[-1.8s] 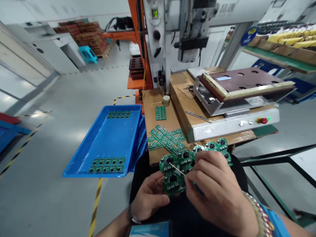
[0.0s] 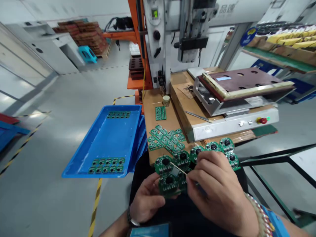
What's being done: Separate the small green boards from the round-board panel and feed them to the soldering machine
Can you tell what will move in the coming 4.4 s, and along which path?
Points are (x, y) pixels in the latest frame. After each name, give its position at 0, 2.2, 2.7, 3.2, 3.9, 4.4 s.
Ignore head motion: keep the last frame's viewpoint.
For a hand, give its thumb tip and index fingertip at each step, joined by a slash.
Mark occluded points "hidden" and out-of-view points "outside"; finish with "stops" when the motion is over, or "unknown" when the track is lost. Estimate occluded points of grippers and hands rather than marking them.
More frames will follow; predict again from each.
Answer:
green round-board panel with black blobs: (197, 165) hidden (116, 124) (115, 121) stops
green round-board panel: (166, 141) (166, 141) (166, 141) (166, 141) (164, 138) (166, 158)

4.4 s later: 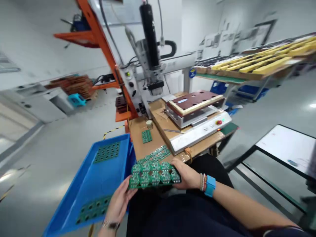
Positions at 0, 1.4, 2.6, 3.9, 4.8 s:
green round-board panel: (155, 174) (174, 95) (174, 94) (173, 94) (168, 96)
left hand: (131, 181)/(132, 176) (160, 95)/(161, 95) (160, 94)/(161, 93) (159, 94)/(160, 93) (154, 97)/(155, 96)
right hand: (172, 182)/(168, 166) (198, 139)/(203, 131) stops

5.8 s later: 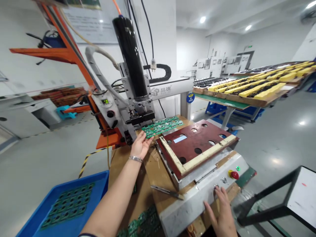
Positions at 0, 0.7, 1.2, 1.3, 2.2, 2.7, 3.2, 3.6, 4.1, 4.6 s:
green round-board panel: (162, 127) (160, 127) (160, 127) (161, 127) (157, 130) (154, 131) (154, 130) (154, 129) (153, 130) (152, 132)
left hand: (143, 131)/(144, 128) (141, 132)/(142, 130) (143, 134)/(143, 131) (143, 133)/(144, 131) (140, 137)/(140, 135) (136, 140)/(135, 135) (136, 139)/(135, 135) (136, 137)/(136, 134) (135, 140)/(134, 136) (134, 140)/(133, 138)

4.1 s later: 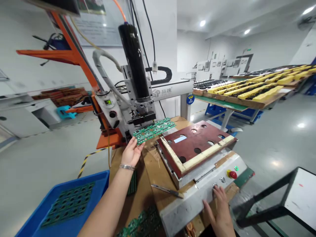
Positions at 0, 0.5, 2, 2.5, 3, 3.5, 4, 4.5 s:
green round-board panel: (154, 130) (153, 132) (148, 134) (148, 134) (148, 134) (142, 138) (140, 140) (139, 140)
left hand: (137, 139)/(136, 136) (135, 140)/(134, 137) (129, 144)/(128, 141) (129, 145)/(127, 142) (129, 146)/(127, 142) (123, 151)/(123, 145) (121, 153)/(120, 147) (120, 153)/(118, 149)

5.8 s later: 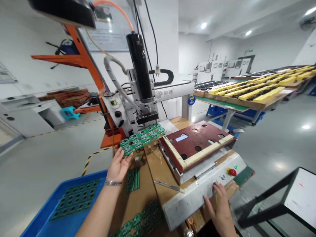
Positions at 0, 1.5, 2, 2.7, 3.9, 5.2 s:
green round-board panel: (143, 138) outside (163, 206) (166, 130) (169, 123) hidden
left hand: (125, 151)/(123, 147) outside/(137, 213) (120, 222)/(125, 196) (147, 136)/(148, 133) (152, 125)/(153, 124) unknown
right hand: (206, 197)/(213, 185) (163, 227)/(167, 225) (219, 164)/(209, 158) (203, 198)/(211, 185) stops

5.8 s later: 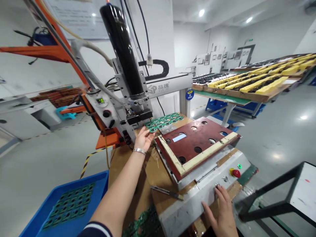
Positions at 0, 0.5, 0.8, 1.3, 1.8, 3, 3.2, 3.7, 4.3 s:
green round-board panel: (164, 122) (159, 123) (159, 123) (159, 123) (158, 122) (152, 128) (152, 126) stops
left hand: (145, 126)/(146, 125) (139, 130)/(140, 128) (138, 130)/(139, 128) (139, 128)/(141, 126) (139, 128)/(140, 126) (134, 137)/(133, 132) (135, 138)/(132, 132) (136, 139)/(132, 131) (133, 136)/(132, 131)

